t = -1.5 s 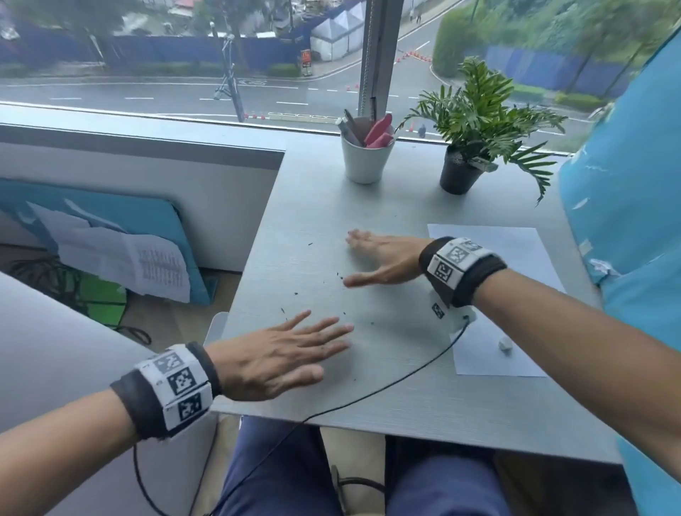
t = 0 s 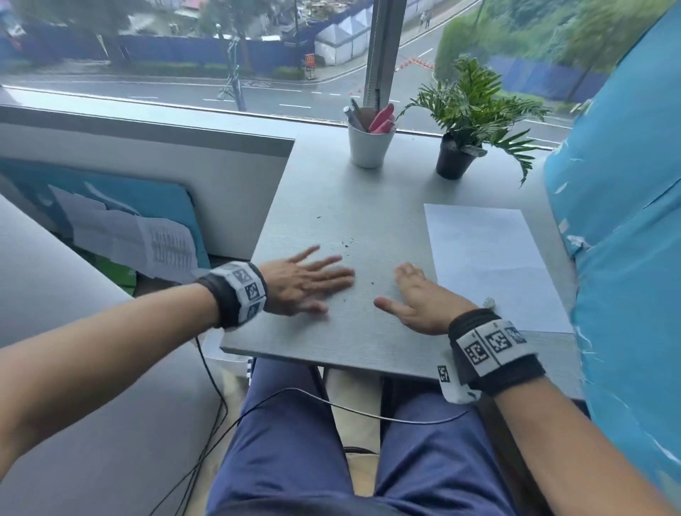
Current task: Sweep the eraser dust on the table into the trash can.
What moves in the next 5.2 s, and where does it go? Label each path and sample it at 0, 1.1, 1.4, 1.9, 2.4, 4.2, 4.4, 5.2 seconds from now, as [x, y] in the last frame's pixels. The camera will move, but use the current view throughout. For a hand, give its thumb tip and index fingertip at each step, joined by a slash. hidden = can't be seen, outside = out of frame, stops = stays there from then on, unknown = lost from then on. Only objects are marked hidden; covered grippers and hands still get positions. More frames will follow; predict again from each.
dark eraser dust: [349, 261] [332, 257] [308, 270] [329, 271] [314, 268] [314, 268] [314, 268] [294, 269]
small white trash can: [216, 347] [216, 347] [216, 347] [216, 347] [216, 347] hidden [214, 277] [204, 326]
left hand: [327, 307]/[351, 277] [299, 290]/[320, 257] [303, 221]/[310, 200] [322, 272]/[335, 238] [275, 232]/[286, 206] unknown
right hand: [376, 301]/[398, 267] [345, 250]/[346, 220] [311, 287]/[319, 241] [327, 267]/[356, 229] [284, 321]/[338, 269] unknown

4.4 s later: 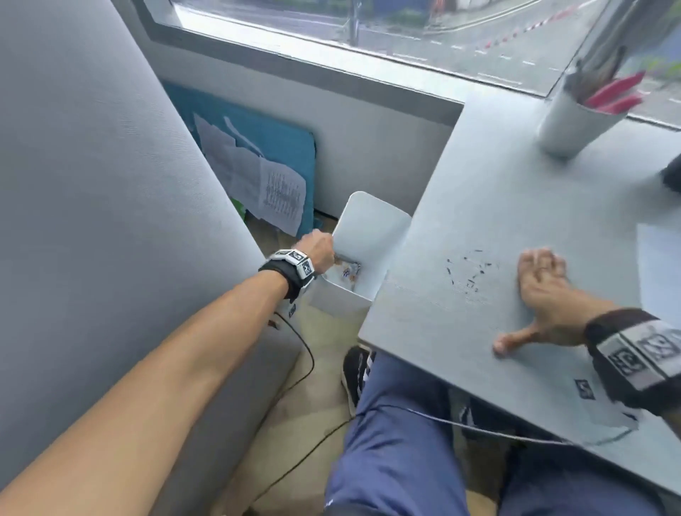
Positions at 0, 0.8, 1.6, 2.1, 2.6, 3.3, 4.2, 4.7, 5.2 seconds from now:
dark eraser dust: [468, 271] [451, 270] [424, 270] [408, 270] [390, 288] hidden hidden hidden hidden
small white trash can: [359, 255] [353, 298] [349, 315] [346, 304] [344, 315] [333, 330] [333, 317] [349, 284] [346, 290]
left hand: [323, 251]/[321, 260] [336, 280]/[333, 281] [332, 283]/[331, 297] [329, 273]/[325, 291] [335, 284]/[332, 281] [321, 305]/[317, 299] [304, 299]/[300, 306] [317, 283]/[312, 287] [318, 288]/[314, 288]
right hand: [485, 349]/[530, 249] [425, 323]/[501, 276] [341, 321]/[387, 258] [386, 298]/[427, 240] [421, 327]/[493, 273] [288, 391]/[334, 305] [457, 390]/[445, 270] [453, 381]/[437, 258] [536, 350]/[530, 313]

